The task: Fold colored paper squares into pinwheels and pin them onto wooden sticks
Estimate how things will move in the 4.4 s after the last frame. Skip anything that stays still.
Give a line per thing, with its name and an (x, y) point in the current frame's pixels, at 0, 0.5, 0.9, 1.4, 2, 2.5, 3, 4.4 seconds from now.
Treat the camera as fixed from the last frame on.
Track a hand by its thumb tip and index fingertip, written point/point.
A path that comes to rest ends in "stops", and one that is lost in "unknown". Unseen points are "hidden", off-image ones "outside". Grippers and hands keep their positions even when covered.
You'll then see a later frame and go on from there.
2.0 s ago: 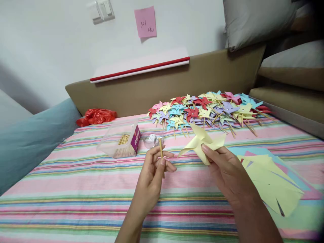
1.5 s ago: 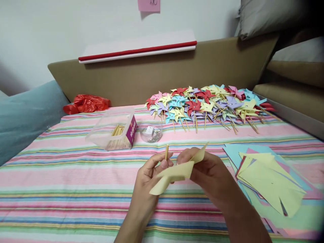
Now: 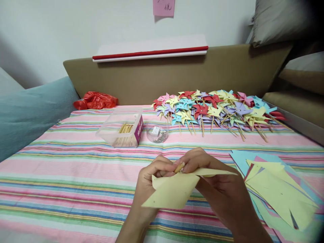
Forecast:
yellow paper pinwheel: (181, 184) (182, 186) (182, 185) (183, 184) (157, 146) (182, 125) (235, 109) hidden
wooden stick: (179, 167) (181, 166) (181, 168) (182, 173) (160, 170) (182, 146) (241, 133) hidden
left hand: (178, 176)/(175, 171) (179, 174)/(179, 171) (179, 176)/(177, 170) (176, 175)/(178, 174) (162, 155)/(160, 153) (166, 155)/(166, 152) (185, 167)/(170, 180) (208, 187)/(194, 203)
right hand: (186, 174)/(184, 176) (188, 175)/(186, 175) (187, 173)/(185, 175) (188, 174)/(191, 152) (172, 161)/(169, 176) (178, 154)/(178, 171) (246, 137)/(237, 151) (279, 189)/(277, 172)

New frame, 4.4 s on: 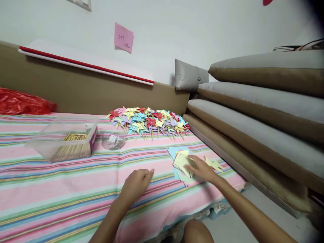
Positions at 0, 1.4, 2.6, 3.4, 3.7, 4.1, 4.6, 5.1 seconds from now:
yellow paper square with slits: (182, 161) (192, 158) (165, 140) (142, 145) (140, 143) (144, 142) (146, 142) (147, 142)
left hand: (154, 170)/(146, 184) (202, 190)/(193, 173) (155, 153)/(157, 147) (138, 148)/(140, 148) (138, 147)/(136, 145) (142, 150)/(141, 147) (145, 150)/(144, 150) (147, 150)/(145, 152)
right hand: (186, 164)/(186, 156) (192, 160)/(188, 164) (166, 141)/(158, 141) (153, 149)/(153, 144) (147, 157)/(146, 145) (147, 154)/(144, 154) (149, 152)/(148, 154) (148, 152)/(148, 154)

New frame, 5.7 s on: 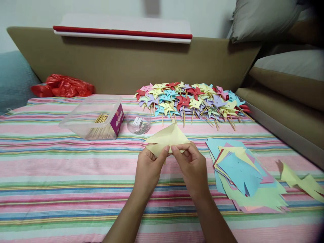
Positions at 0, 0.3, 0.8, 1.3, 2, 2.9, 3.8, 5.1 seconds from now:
yellow paper square with slits: (169, 139) (168, 140) (174, 155) (181, 142) (158, 139) (169, 140) (170, 140) (182, 142)
left hand: (172, 145)/(170, 153) (169, 146)/(166, 148) (175, 158)/(175, 147) (180, 148)/(178, 148) (156, 139)/(157, 142) (170, 145)/(167, 152) (171, 145)/(169, 150) (180, 149)/(178, 145)
right hand: (173, 147)/(174, 151) (181, 145)/(186, 135) (174, 156)/(171, 150) (180, 143)/(179, 137) (166, 156)/(164, 146) (173, 147)/(175, 151) (174, 146)/(176, 152) (181, 142)/(178, 138)

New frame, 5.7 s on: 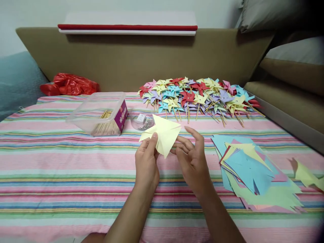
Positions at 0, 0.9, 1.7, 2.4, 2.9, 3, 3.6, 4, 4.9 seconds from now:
yellow paper square with slits: (162, 134) (174, 136) (176, 136) (178, 141) (181, 146) (181, 147) (181, 139) (172, 138) (172, 137)
left hand: (160, 132)/(159, 133) (175, 138)/(172, 142) (176, 139)/(175, 144) (179, 144)/(175, 152) (179, 147)/(175, 154) (180, 147)/(176, 155) (184, 143)/(183, 142) (172, 137)/(171, 138) (173, 139)/(172, 145)
right hand: (176, 146)/(184, 128) (179, 142)/(178, 143) (178, 142)/(180, 147) (180, 145)/(184, 137) (181, 148)/(177, 144) (180, 149)/(177, 145) (183, 139)/(180, 136) (179, 141)/(178, 134) (179, 143)/(179, 146)

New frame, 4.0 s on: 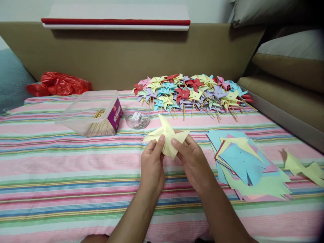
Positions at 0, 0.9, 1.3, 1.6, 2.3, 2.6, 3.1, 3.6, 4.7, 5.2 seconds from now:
yellow paper square with slits: (167, 136) (167, 134) (168, 134) (168, 135) (166, 153) (142, 151) (136, 147) (125, 132) (164, 134) (183, 141)
left hand: (167, 135)/(166, 136) (167, 137)/(167, 142) (169, 138)/(169, 142) (170, 138)/(170, 144) (156, 146)/(168, 149) (133, 142)/(147, 141) (125, 138)/(143, 138) (118, 129)/(125, 127) (165, 136)/(161, 142) (182, 145)/(179, 152)
right hand: (174, 138)/(173, 132) (174, 141)/(174, 143) (173, 140)/(175, 144) (172, 141)/(174, 146) (166, 122)/(166, 125) (140, 114)/(141, 118) (139, 121)/(142, 117) (154, 117)/(158, 121) (198, 165)/(189, 159) (193, 154)/(191, 154)

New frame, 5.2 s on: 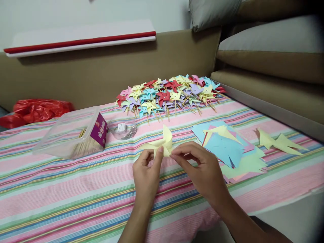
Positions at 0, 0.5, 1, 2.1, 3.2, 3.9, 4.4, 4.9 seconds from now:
yellow paper square with slits: (164, 144) (168, 145) (170, 146) (175, 149) (178, 151) (180, 157) (174, 163) (174, 156)
left hand: (164, 148)/(163, 155) (168, 150)/(166, 158) (169, 153)/(169, 154) (174, 156)/(175, 159) (175, 157)/(176, 155) (174, 161)/(176, 160) (171, 162)/(174, 158) (170, 158)/(174, 158)
right hand: (174, 154)/(172, 155) (175, 154)/(172, 155) (176, 154)/(172, 155) (177, 154)/(178, 140) (178, 154)/(178, 155) (180, 156)/(177, 155) (181, 157)/(180, 157) (176, 157)/(175, 160)

